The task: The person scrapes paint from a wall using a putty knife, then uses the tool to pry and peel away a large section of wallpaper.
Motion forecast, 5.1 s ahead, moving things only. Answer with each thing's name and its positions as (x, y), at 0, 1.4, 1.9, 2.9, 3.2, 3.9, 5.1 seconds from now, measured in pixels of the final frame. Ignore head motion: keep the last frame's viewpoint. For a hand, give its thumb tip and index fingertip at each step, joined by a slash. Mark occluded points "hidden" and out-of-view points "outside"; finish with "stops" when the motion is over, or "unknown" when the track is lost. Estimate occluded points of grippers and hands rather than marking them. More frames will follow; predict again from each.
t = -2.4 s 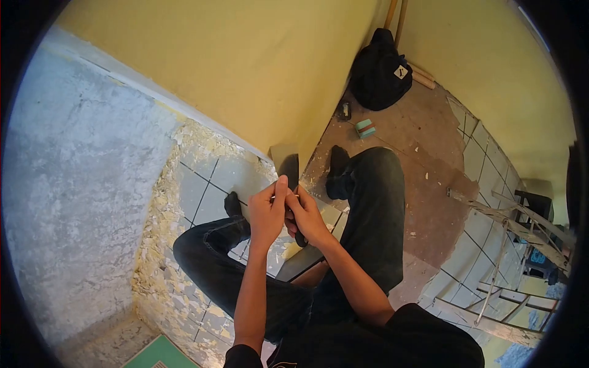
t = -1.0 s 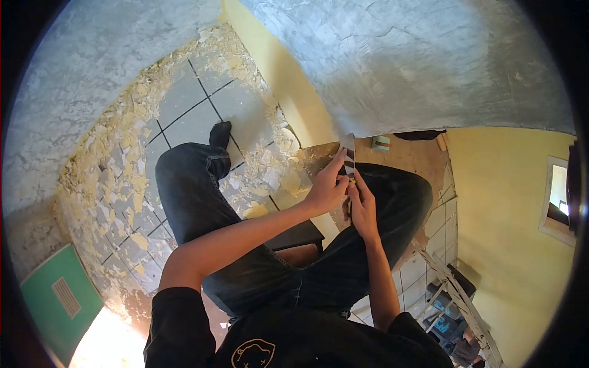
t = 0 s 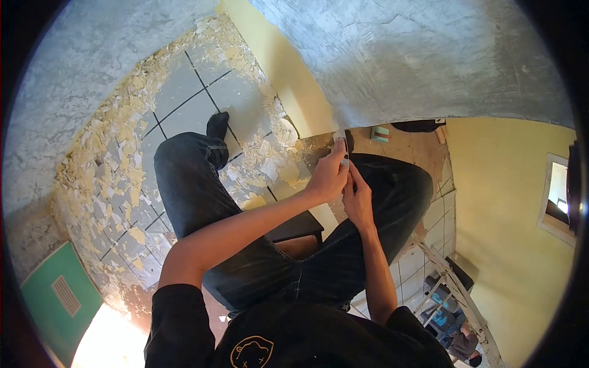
putty knife with black handle: (345, 166) (351, 165) (350, 163) (346, 157) (343, 149) (341, 142) (345, 149)
left hand: (343, 164)/(342, 139) (348, 163)/(349, 135) (346, 162)/(348, 134) (343, 158)/(345, 129) (340, 150)/(338, 121) (337, 144)/(338, 113) (346, 153)/(344, 124)
right hand: (347, 174)/(347, 162) (350, 174)/(351, 163) (350, 172)/(353, 158) (343, 170)/(349, 154) (339, 163)/(347, 145) (336, 156)/(346, 137) (337, 164)/(348, 143)

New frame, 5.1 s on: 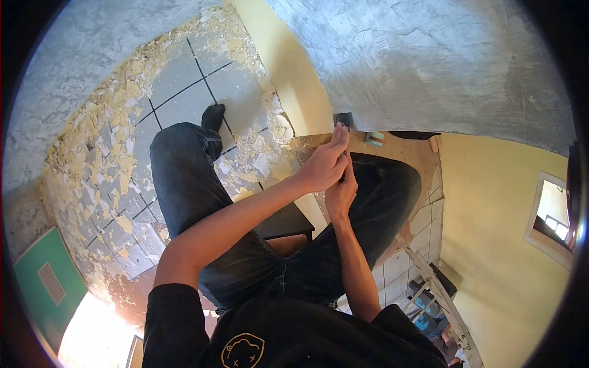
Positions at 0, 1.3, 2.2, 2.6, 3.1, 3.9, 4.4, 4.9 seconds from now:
putty knife with black handle: (343, 152) (336, 153) (331, 151) (330, 147) (330, 149) (328, 146) (328, 142) (326, 140)
left hand: (344, 156)/(345, 127) (344, 151)/(344, 125) (340, 137)/(341, 123) (341, 127)/(343, 113) (340, 129)/(343, 117) (338, 128)/(338, 119) (339, 125)/(338, 116) (338, 124)/(337, 111)
right hand: (334, 165)/(347, 146) (341, 154)/(323, 170) (340, 148)/(323, 171) (340, 143)/(322, 167) (336, 143)/(320, 167) (336, 142)/(320, 168) (338, 139)/(321, 166) (336, 137)/(318, 161)

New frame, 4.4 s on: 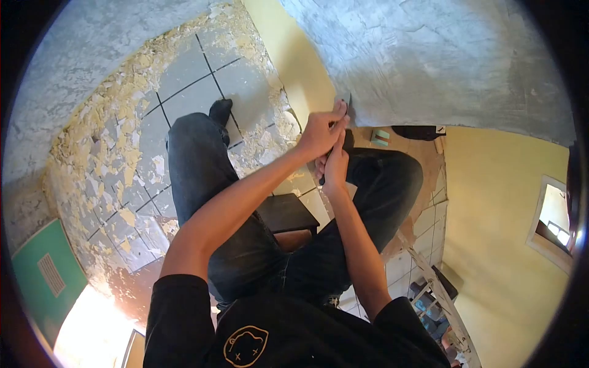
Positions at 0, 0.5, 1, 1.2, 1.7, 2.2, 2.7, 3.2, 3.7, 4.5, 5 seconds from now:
putty knife with black handle: (336, 136) (334, 135) (332, 132) (334, 138) (331, 132) (332, 130) (331, 128) (333, 131) (332, 131) (329, 124) (328, 121)
left hand: (347, 120)/(346, 111) (345, 119)/(345, 107) (343, 114)/(344, 103) (349, 113)/(348, 101) (344, 116)/(343, 107) (346, 117)/(345, 108) (345, 106)/(346, 90) (349, 107)/(348, 94) (349, 104)/(346, 89) (344, 107)/(343, 94) (344, 97)/(341, 83)
right hand: (346, 134)/(329, 160) (344, 132)/(325, 156) (341, 131)/(323, 154) (341, 132)/(323, 155) (341, 127)/(322, 150) (340, 130)/(322, 152) (340, 124)/(321, 148) (341, 126)/(324, 151) (340, 125)/(320, 145) (337, 118)/(319, 142) (338, 115)/(319, 139)

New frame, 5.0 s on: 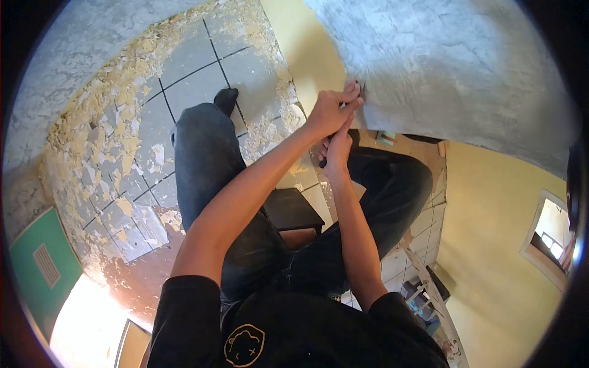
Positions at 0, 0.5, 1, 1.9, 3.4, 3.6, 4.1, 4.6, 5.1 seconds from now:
putty knife with black handle: (343, 121) (345, 123) (345, 121) (343, 118) (361, 169) (371, 164) (359, 152) (371, 160) (371, 162)
left hand: (363, 99)/(361, 84) (363, 100)/(361, 84) (363, 92)/(361, 82) (360, 90)/(357, 83) (333, 84)/(346, 77) (330, 87)/(343, 80) (332, 85)/(344, 78) (350, 122)/(357, 110) (370, 143)/(370, 138)
right hand: (353, 116)/(333, 139) (353, 115)/(334, 139) (354, 114)/(333, 135) (353, 108)/(333, 131) (362, 184)/(364, 167) (372, 172)/(374, 155) (363, 160)/(367, 143) (376, 171)/(385, 156) (375, 175)/(374, 158)

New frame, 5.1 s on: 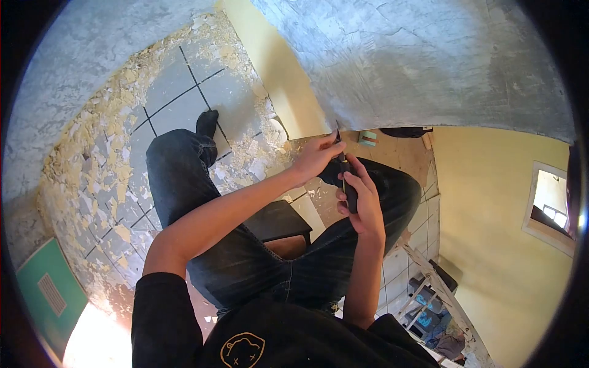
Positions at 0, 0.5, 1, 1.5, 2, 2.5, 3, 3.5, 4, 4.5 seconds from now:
putty knife with black handle: (344, 163) (344, 161) (341, 160) (341, 159) (339, 157) (336, 154) (332, 147) (329, 157) (332, 183) (343, 171)
left hand: (341, 145)/(342, 140) (348, 147)/(347, 145) (346, 147)/(344, 150) (346, 144)/(343, 149) (344, 142)/(343, 149) (341, 139)/(341, 148) (336, 128)/(337, 134) (327, 125)/(327, 134) (297, 123)/(301, 123) (321, 157)/(322, 138)
right hand: (346, 174)/(346, 159) (353, 160)/(344, 161) (348, 157)/(340, 161) (348, 158)/(340, 160) (346, 155)/(339, 159) (345, 157)/(337, 158) (340, 147)/(333, 147) (334, 157)/(326, 153) (333, 192)/(328, 173) (336, 176)/(339, 164)

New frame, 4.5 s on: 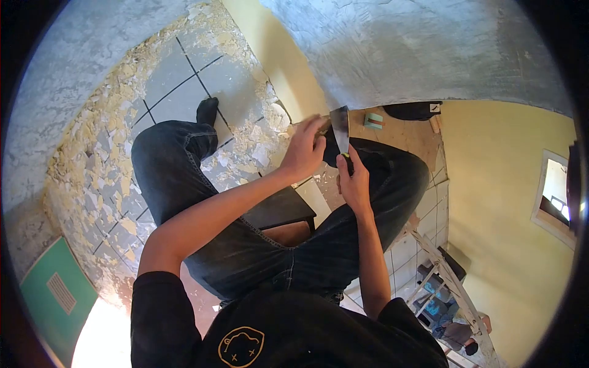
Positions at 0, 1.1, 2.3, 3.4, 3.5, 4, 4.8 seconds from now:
putty knife with black handle: (346, 154) (336, 135) (333, 131) (329, 118) (330, 121) (323, 125) (322, 119)
left hand: (322, 139)/(323, 119) (337, 138)/(334, 119) (339, 133)/(334, 119) (331, 105)/(336, 115) (330, 104)/(335, 116) (331, 107)/(326, 121) (326, 101)/(326, 114)
right hand: (338, 159)/(342, 146) (331, 149)/(338, 133) (326, 143)/(335, 126) (334, 114)/(327, 103) (333, 119)/(326, 106) (326, 122)/(324, 115) (323, 118)/(325, 115)

